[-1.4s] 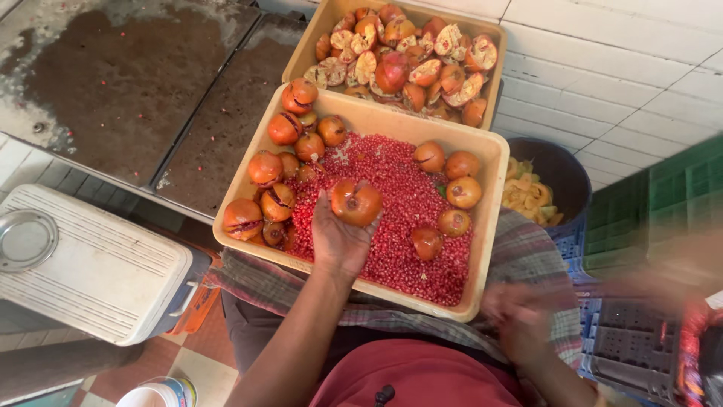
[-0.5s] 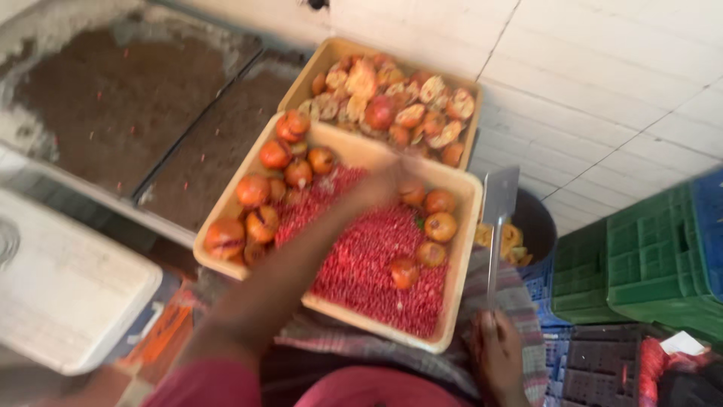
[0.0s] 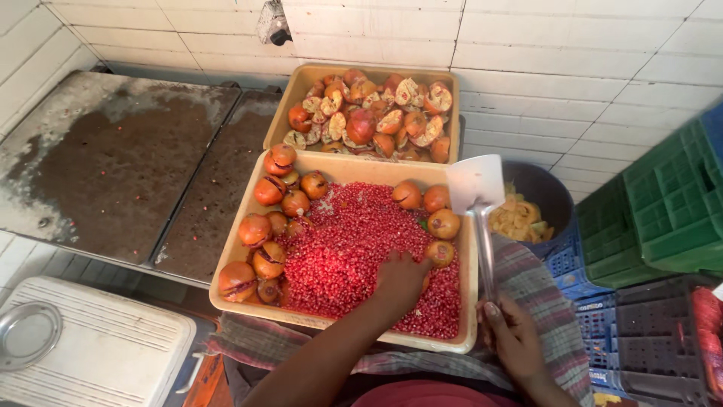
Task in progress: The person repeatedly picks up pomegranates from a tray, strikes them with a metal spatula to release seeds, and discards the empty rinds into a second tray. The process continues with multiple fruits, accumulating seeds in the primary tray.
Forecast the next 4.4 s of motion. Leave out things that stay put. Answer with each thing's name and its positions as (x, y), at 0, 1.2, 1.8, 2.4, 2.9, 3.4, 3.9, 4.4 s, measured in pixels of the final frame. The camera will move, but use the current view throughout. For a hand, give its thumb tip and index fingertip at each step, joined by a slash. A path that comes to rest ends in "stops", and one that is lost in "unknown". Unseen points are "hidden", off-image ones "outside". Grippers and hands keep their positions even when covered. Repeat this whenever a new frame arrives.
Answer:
metal spatula: (482, 232) (484, 215) (355, 242) (420, 205) (418, 190) (431, 186) (430, 189) hidden
red-orange pomegranate half: (416, 278) (364, 253) (395, 302) (400, 281) (399, 271) (406, 276) (405, 276) (330, 244)
left hand: (422, 278)/(428, 264) (362, 252)/(365, 244) (408, 326)/(405, 271) (413, 296)/(398, 257) (397, 279)/(381, 239) (401, 279)/(387, 240) (400, 278)/(383, 244) (301, 236)/(324, 220)
right hand: (488, 305)/(477, 313) (460, 295)/(467, 283) (410, 332)/(397, 284) (413, 304)/(418, 267) (409, 283)/(413, 251) (436, 266)/(430, 239) (428, 259)/(427, 247) (513, 296)/(498, 305)

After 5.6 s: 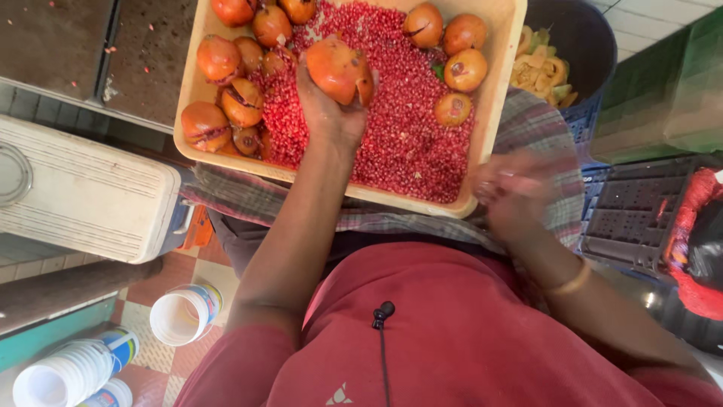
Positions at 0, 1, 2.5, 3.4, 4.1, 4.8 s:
red-orange pomegranate half: (338, 71) (328, 84) (340, 77) (339, 102) (347, 99) (346, 95)
left hand: (299, 59)/(330, 40) (286, 74)/(327, 54) (304, 65)/(326, 52) (289, 70)/(332, 70) (308, 72)/(339, 67) (316, 75)/(344, 69)
right hand: (484, 180)/(486, 183) (521, 172)/(507, 172) (504, 175)/(497, 176) (530, 169)/(514, 174) (556, 165)/(537, 177) (551, 163)/(533, 177)

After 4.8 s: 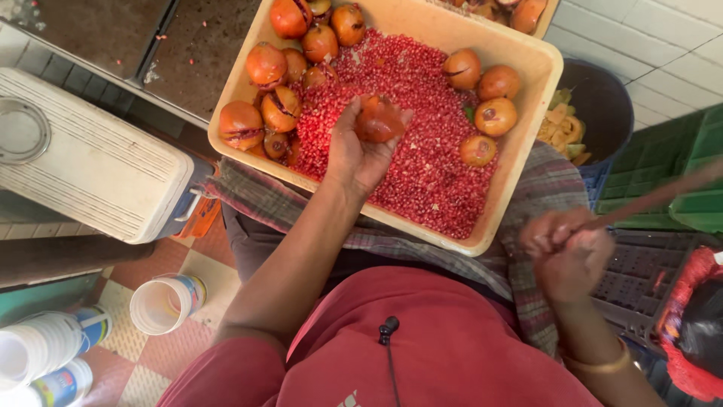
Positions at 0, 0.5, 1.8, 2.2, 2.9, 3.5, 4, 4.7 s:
metal spatula: (650, 201) (436, 136) (534, 126) (588, 93) (494, 83) (517, 81) (509, 73) (675, 188)
red-orange pomegranate half: (378, 119) (374, 99) hidden hidden hidden hidden hidden hidden
yellow-orange pomegranate half: (496, 116) (496, 116) (494, 118) (461, 151) (408, 166) (412, 150) (398, 150) (350, 126)
yellow-orange pomegranate half with pith stalk: hidden hidden hidden (473, 158) (446, 183) (448, 190) (435, 192) (428, 194)
left hand: (353, 95)/(380, 94) (353, 86)/(378, 77) (485, 134)/(498, 102) (455, 147)/(452, 128) (404, 149)/(415, 130) (401, 144)/(410, 124) (385, 141)/(386, 118) (365, 123)/(377, 105)
right hand: (568, 218)/(548, 228) (511, 223)/(513, 239) (516, 212)/(500, 226) (496, 187)/(501, 177) (471, 173)/(455, 153) (473, 186)/(461, 149) (452, 194)/(453, 154) (582, 215)/(566, 208)

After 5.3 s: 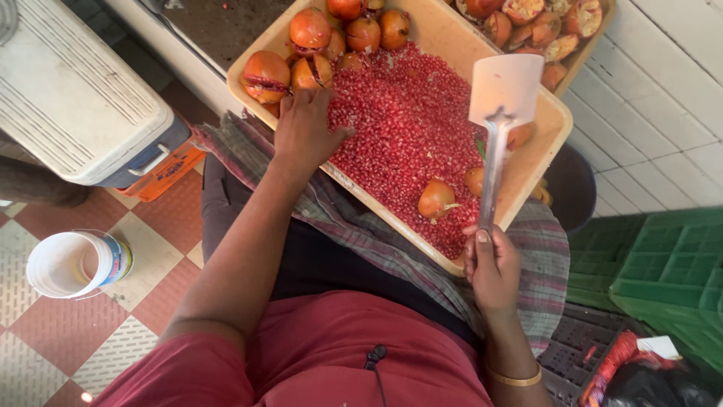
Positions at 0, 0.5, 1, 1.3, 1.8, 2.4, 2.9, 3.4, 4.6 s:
metal spatula: (496, 141) (513, 136) (468, 91) (464, 90) (457, 99) (545, 100) (531, 102) (633, 285) (429, 170)
yellow-orange pomegranate half: hidden hidden (433, 173) (429, 179) (431, 175) (462, 169) (366, 121) (375, 115) (382, 105)
left hand: (348, 137)/(335, 96) (313, 119)/(319, 106) (415, 160)/(430, 142) (423, 190)/(436, 157) (429, 181)/(440, 155) (445, 174)/(448, 154) (331, 91)/(365, 93) (349, 85)/(379, 83) (358, 89)/(394, 91)
right hand: (482, 235)/(468, 237) (474, 231)/(468, 234) (435, 192)/(449, 165) (436, 204)/(441, 170) (433, 198)/(444, 164) (467, 175)/(486, 155) (506, 220)/(487, 210) (524, 263)/(502, 261) (475, 248)/(473, 256)

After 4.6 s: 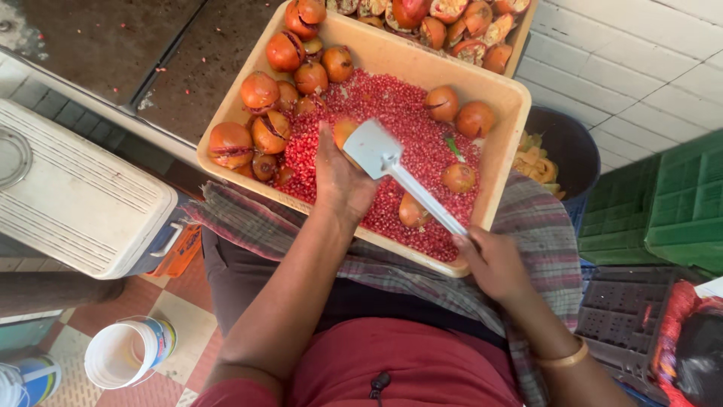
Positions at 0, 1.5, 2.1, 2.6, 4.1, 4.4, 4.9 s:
metal spatula: (407, 181) (513, 145) (408, 180) (465, 136) (707, 265) (439, 185) (432, 101)
yellow-orange pomegranate half: (346, 135) (338, 144) (338, 149) (366, 100) hidden hidden hidden
yellow-orange pomegranate half with pith stalk: (413, 210) (413, 210) (413, 210) (413, 210) (360, 147) (364, 150) (428, 195)
left hand: (318, 128)/(353, 118) (324, 132)/(337, 124) (304, 141)/(339, 125) (310, 85)/(359, 71) (348, 144)/(350, 132) (357, 144)/(354, 133) (406, 179)/(432, 185)
right hand: (472, 244)/(474, 252) (495, 240)/(486, 253) (471, 246)/(473, 255) (467, 225)/(464, 243) (636, 264)/(603, 258) (490, 252)/(492, 266) (427, 221)/(442, 172)

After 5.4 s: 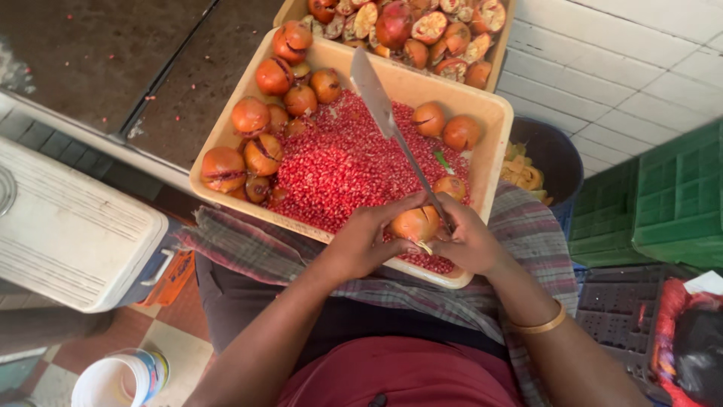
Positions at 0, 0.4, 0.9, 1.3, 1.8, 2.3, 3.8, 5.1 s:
metal spatula: (398, 136) (470, 106) (520, 115) (550, 106) (453, 93) (400, 195) (413, 184) (408, 190)
yellow-orange pomegranate half with pith stalk: (415, 223) (415, 214) (427, 193) (431, 185) (376, 161) (345, 149) (343, 153) (352, 154)
left hand: (409, 251)/(421, 196) (417, 233)/(407, 199) (417, 194)/(398, 164) (406, 186)/(396, 154) (352, 145)/(355, 136) (312, 154)/(349, 135) (329, 153)/(346, 138) (342, 153)/(359, 140)
right hand: (429, 249)/(419, 202) (423, 231)/(436, 186) (446, 207)/(454, 178) (446, 186)/(461, 170) (447, 190)/(444, 183) (464, 265)/(470, 271) (463, 259)/(469, 260) (479, 264)/(473, 266)

